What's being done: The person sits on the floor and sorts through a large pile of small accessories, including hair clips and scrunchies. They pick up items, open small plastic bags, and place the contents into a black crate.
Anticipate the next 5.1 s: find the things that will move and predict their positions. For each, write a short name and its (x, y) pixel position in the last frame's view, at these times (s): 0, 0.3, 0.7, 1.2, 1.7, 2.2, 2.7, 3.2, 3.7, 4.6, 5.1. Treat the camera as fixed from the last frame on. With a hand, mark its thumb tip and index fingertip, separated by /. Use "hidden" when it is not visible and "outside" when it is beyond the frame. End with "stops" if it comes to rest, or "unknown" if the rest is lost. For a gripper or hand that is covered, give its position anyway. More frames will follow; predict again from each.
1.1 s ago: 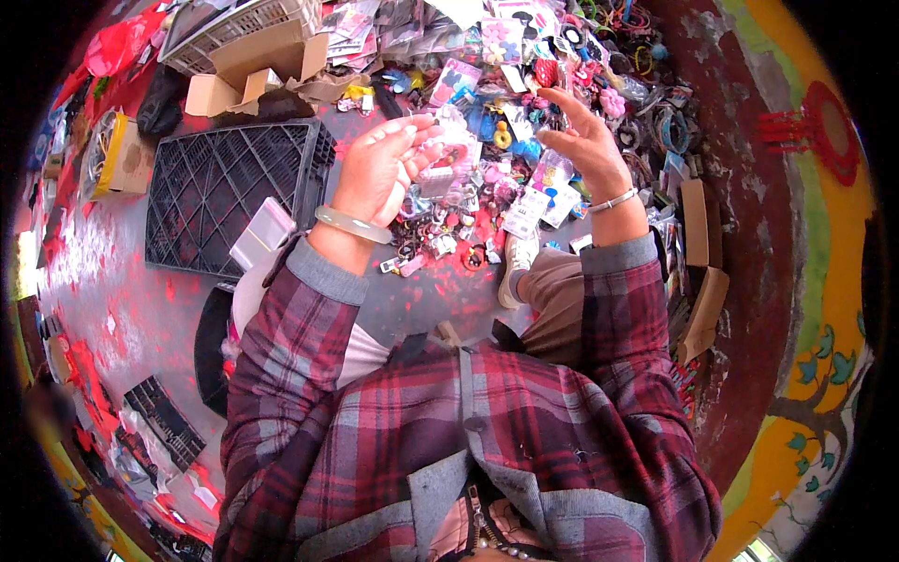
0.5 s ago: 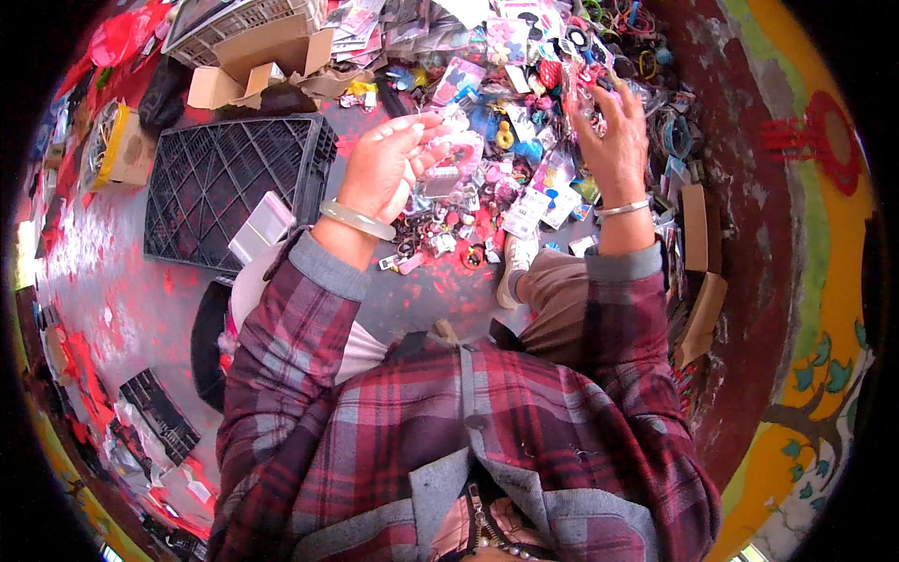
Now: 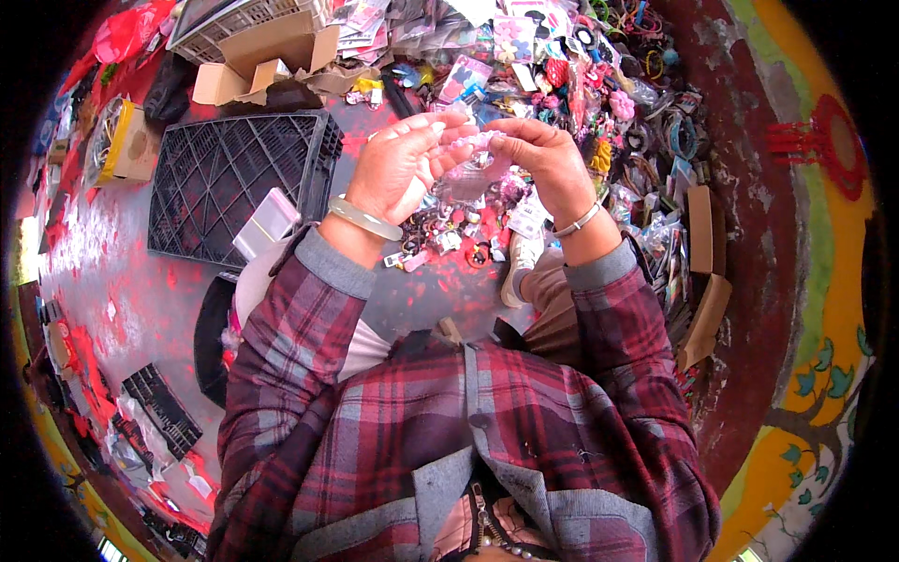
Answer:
pink scrunchie in clear plastic bag: (469, 169) (476, 173) (478, 178) (484, 182) (482, 180) (483, 161) (476, 174) (471, 180) (474, 174) (482, 180) (438, 111)
left hand: (436, 124)/(459, 119) (454, 135)/(468, 125) (449, 132)/(464, 123) (442, 131)/(457, 123) (445, 126)/(459, 124) (455, 130)/(460, 111) (470, 146)/(474, 140) (466, 143)/(471, 142) (456, 126)/(465, 130) (441, 114)/(459, 131) (372, 98)/(393, 99)
right hand: (500, 140)/(490, 127) (504, 139)/(497, 135) (505, 143)/(492, 130) (517, 138)/(505, 132) (523, 135)/(512, 134) (544, 118)/(524, 110) (484, 151)/(486, 141) (486, 155)/(488, 152) (511, 141)/(515, 148) (523, 123)/(521, 139) (499, 134)/(473, 136)

